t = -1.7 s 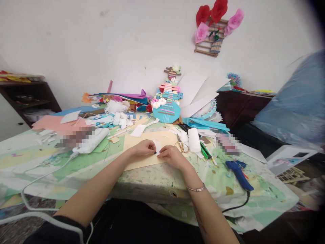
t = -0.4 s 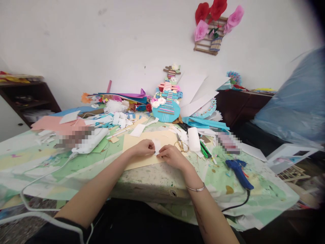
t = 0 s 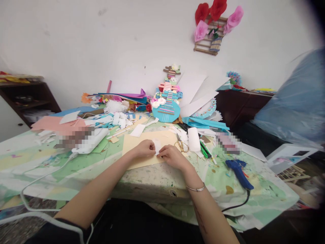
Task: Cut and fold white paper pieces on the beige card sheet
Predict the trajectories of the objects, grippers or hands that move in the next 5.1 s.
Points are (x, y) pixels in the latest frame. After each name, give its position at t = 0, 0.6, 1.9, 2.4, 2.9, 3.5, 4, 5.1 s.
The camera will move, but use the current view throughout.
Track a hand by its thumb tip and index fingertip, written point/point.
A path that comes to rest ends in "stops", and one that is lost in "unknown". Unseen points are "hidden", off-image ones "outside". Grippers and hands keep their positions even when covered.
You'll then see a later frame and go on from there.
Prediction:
left hand: (154, 152)/(154, 152) (154, 152)/(154, 153) (155, 164)/(159, 156) (157, 168)/(158, 155) (157, 168)/(157, 155) (157, 169)/(157, 156) (157, 169)/(157, 157) (156, 169)/(159, 157)
right hand: (165, 156)/(155, 158) (165, 156)/(156, 156) (164, 157)/(157, 160) (165, 151)/(158, 151) (161, 153)/(159, 153) (161, 153)/(160, 153) (161, 152)/(160, 153) (171, 146)/(168, 144)

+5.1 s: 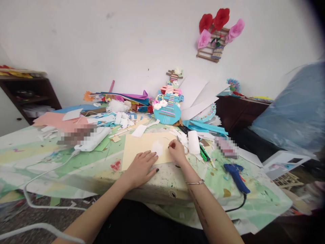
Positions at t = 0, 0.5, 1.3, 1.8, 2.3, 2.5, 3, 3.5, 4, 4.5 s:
small folded white paper piece: (157, 148) (156, 154) stops
left hand: (157, 169)/(160, 158) (147, 160)/(148, 159) (146, 154)/(149, 155) (146, 159)/(148, 157) (145, 157)/(147, 158) (145, 158)/(147, 159) (146, 158)/(147, 158) (145, 158)/(147, 160) (147, 158)/(150, 155) (147, 156)/(149, 157)
right hand: (171, 148)/(168, 146) (173, 151)/(168, 150) (165, 159)/(163, 155) (166, 155)/(163, 155) stops

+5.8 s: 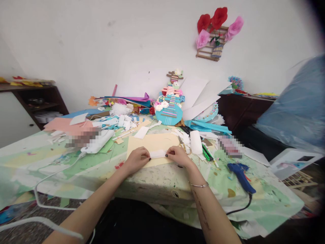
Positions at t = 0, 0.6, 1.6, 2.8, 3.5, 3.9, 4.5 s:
left hand: (149, 158)/(150, 159) (149, 157)/(149, 159) (146, 157)/(148, 156) (147, 164)/(153, 155) stops
right hand: (168, 156)/(167, 156) (168, 156)/(167, 156) (169, 156)/(167, 155) (170, 159)/(163, 153) stops

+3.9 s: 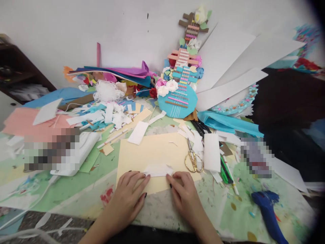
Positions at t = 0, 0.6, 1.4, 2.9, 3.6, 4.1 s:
left hand: (142, 192)/(151, 177) (143, 191)/(151, 176) (140, 188)/(149, 176) (157, 191)/(165, 176) (156, 189)/(170, 176) (158, 190)/(170, 179)
right hand: (175, 185)/(167, 175) (173, 184)/(165, 172) (175, 183)/(166, 175) (177, 185)/(168, 175) (188, 183)/(180, 179) (161, 157)/(158, 159)

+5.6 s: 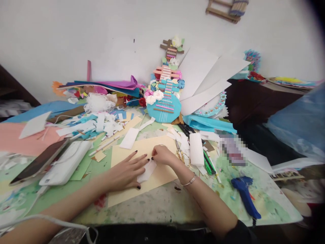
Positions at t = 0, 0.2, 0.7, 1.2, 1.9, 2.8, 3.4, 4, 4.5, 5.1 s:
small folded white paper piece: (147, 171) (149, 165) (150, 154) (149, 152) (149, 153) stops
left hand: (141, 186)/(145, 173) (144, 176)/(149, 165) (139, 161)/(140, 160) (138, 157)/(139, 157) (138, 156)/(142, 156) (138, 155)/(142, 156) (140, 157)/(144, 158) (139, 157)/(142, 158) stops
right hand: (156, 157)/(152, 157) (158, 156)/(156, 157) (160, 151)/(160, 149) (164, 154)/(164, 148) (162, 156)/(157, 154) (162, 154)/(158, 155) (162, 156)/(158, 156) (162, 156)/(159, 157) (160, 158)/(158, 155) (161, 158)/(157, 158)

